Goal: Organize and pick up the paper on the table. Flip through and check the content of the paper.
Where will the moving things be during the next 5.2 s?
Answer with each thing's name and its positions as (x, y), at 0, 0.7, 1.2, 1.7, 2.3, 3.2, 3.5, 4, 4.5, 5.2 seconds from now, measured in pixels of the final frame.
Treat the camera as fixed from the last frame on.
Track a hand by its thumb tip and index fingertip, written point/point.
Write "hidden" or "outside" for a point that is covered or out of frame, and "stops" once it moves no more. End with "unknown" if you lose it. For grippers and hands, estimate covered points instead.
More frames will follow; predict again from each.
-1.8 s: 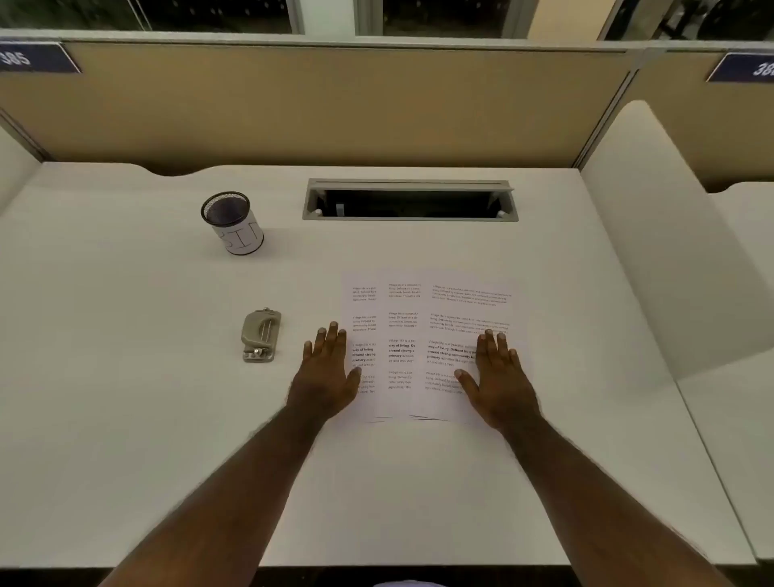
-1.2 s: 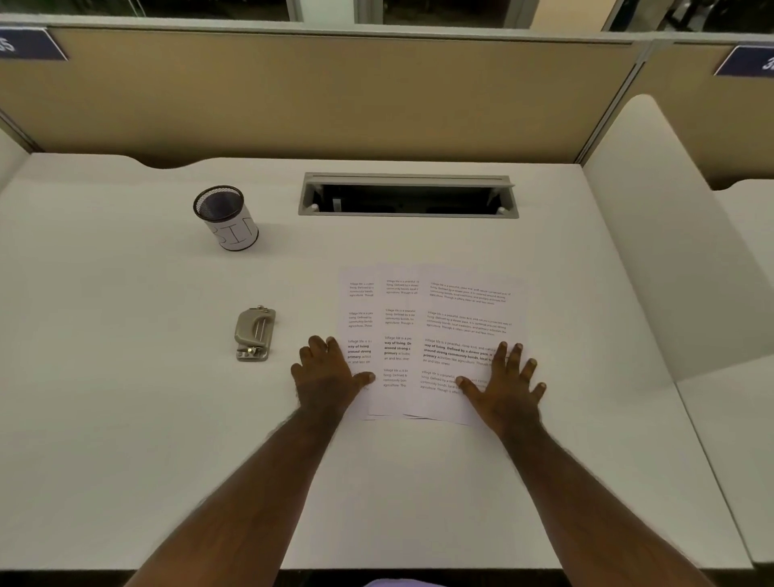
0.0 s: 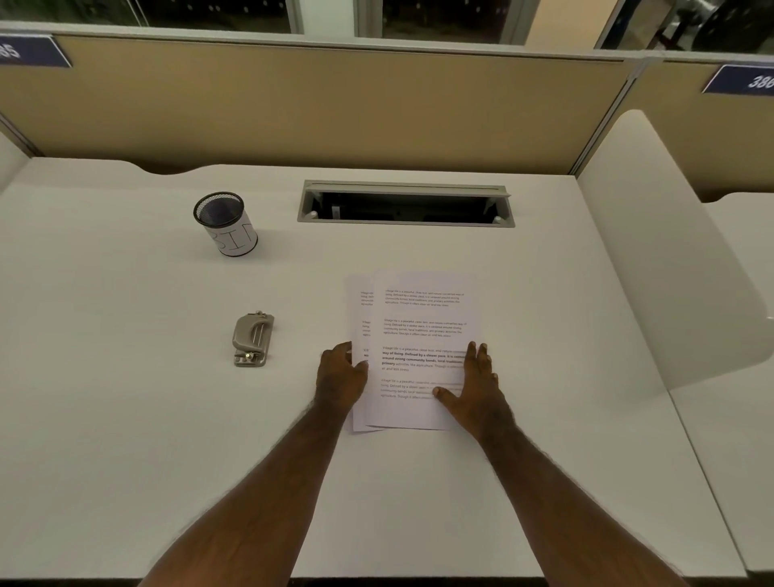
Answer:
stack of printed paper sheets: (417, 351) (401, 347) (401, 303) (413, 307) (409, 299) (401, 293) (398, 313) (398, 321) (406, 315) (407, 312)
left hand: (366, 363)/(361, 347) (357, 373)/(360, 354) (363, 320)/(363, 297) (381, 306)/(379, 281) (376, 299)/(375, 280) (312, 291)/(322, 286) (329, 311)/(326, 294) (328, 320)/(329, 310) (351, 348)/(355, 333) (359, 310)/(366, 297)
right hand: (435, 386)/(475, 343) (448, 357)/(478, 330) (447, 326)/(442, 313) (441, 319)/(445, 304) (438, 314)/(444, 300) (476, 315)/(474, 306) (466, 325)/(466, 312) (465, 332)/(468, 319) (438, 331)/(441, 312) (439, 323)/(439, 309)

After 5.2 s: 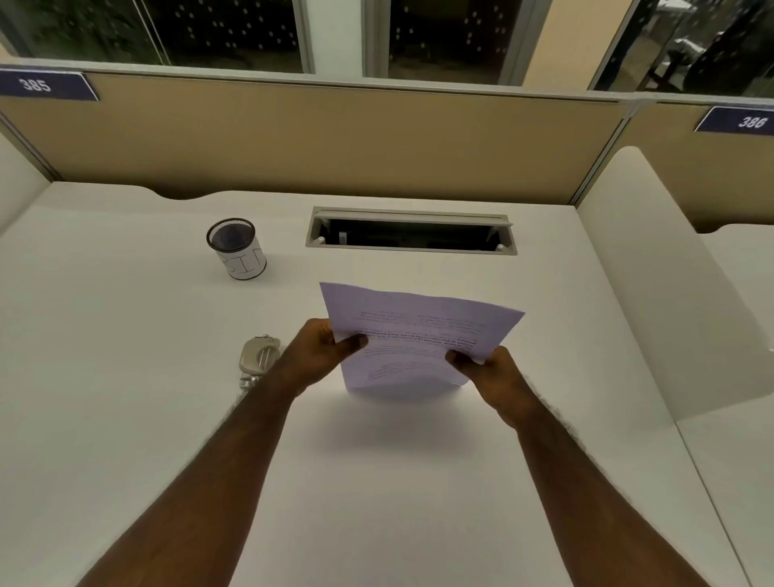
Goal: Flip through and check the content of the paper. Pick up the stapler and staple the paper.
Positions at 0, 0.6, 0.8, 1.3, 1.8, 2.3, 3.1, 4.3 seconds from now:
stack of printed paper sheets: (414, 339) (380, 307) (390, 337) (396, 328) (403, 344) (393, 337) (387, 370) (387, 368)
metal hole punch: (258, 359) (258, 359) (258, 359) (258, 359) (258, 359) (258, 359) (248, 354) (318, 346)
left hand: (366, 337)/(374, 324) (350, 332)/(352, 319) (355, 359)/(356, 342) (312, 321)/(316, 310) (327, 348)/(330, 335) (342, 375)/(342, 357) (255, 350)/(252, 366) (327, 347)/(326, 354)
right hand: (445, 350)/(445, 337) (454, 354)/(479, 345) (444, 373)/(445, 355) (475, 339)/(474, 330) (476, 356)/(472, 343) (440, 361)/(446, 364) (418, 370)/(420, 368) (418, 369)/(420, 369)

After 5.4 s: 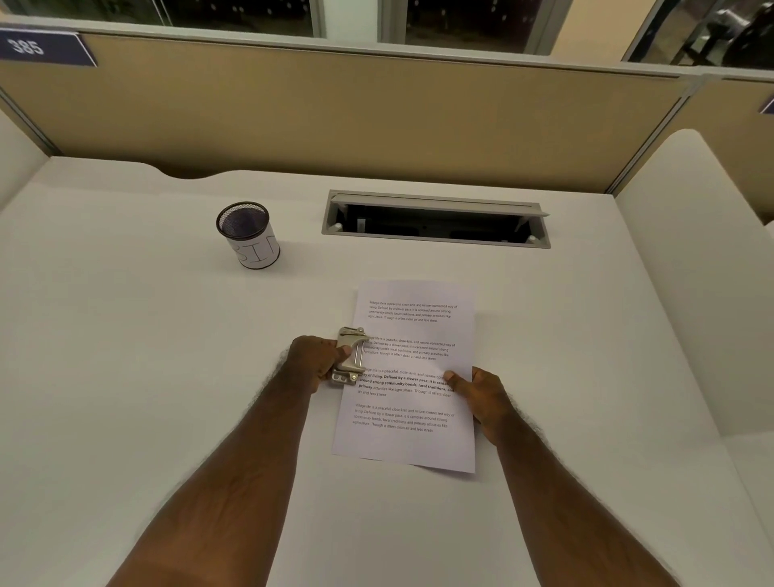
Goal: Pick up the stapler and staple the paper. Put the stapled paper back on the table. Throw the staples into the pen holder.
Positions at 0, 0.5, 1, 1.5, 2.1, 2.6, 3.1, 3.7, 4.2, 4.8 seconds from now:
stack of printed paper sheets: (409, 373) (411, 374) (411, 376) (468, 308) (474, 306) (498, 288) (555, 330) (548, 336) stops
metal hole punch: (350, 356) (316, 349) (277, 357) stops
left hand: (351, 353)/(344, 355) (313, 343)/(305, 352) (268, 348)/(259, 357) (404, 316)/(400, 294) (408, 322)/(413, 313) (438, 298)/(441, 290) (508, 325)/(494, 298) (512, 334)/(501, 309) (505, 330)/(495, 306) (352, 340)/(359, 320)
right hand: (444, 374)/(445, 373) (447, 377)/(446, 372) (448, 377)/(446, 372) (511, 339)/(503, 329) (516, 338)/(512, 328) (551, 317)/(552, 302) (603, 338)/(613, 325) (595, 346)/(605, 332) (592, 348)/(600, 329) (461, 341)/(462, 318)

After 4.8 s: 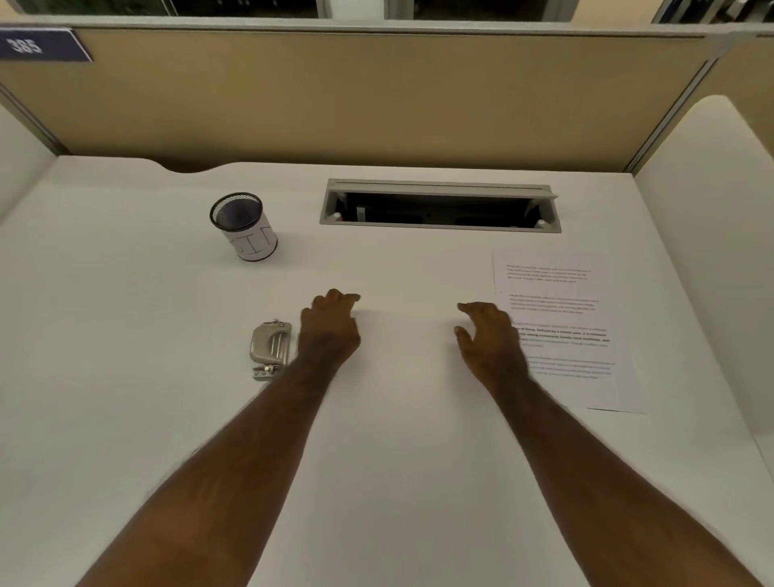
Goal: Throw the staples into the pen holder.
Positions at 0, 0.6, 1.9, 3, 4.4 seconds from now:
left hand: (346, 332)/(354, 310) (310, 333)/(333, 313) (320, 381)/(324, 390) (294, 334)/(303, 335) (207, 218)/(207, 206)
right hand: (461, 331)/(462, 307) (369, 337)/(351, 320) (356, 366)/(352, 369) (354, 324)/(363, 332) (257, 199)/(251, 196)

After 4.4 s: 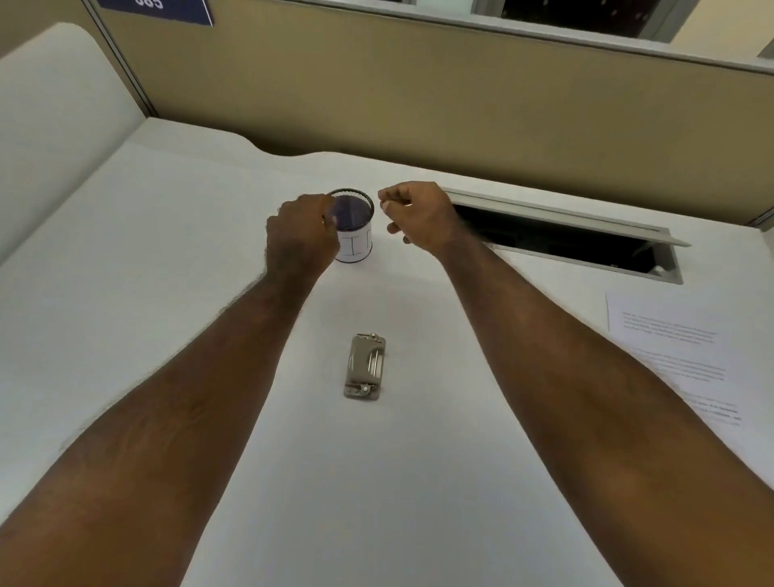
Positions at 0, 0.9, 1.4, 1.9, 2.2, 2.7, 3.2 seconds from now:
left hand: (328, 215)/(327, 201) (325, 361)/(318, 332) stops
right hand: (389, 203)/(379, 199) (429, 414)/(429, 406) (440, 397)/(434, 387) (435, 394)/(447, 398) (488, 329)/(489, 338) (374, 191)/(380, 204) (376, 198)/(367, 207)

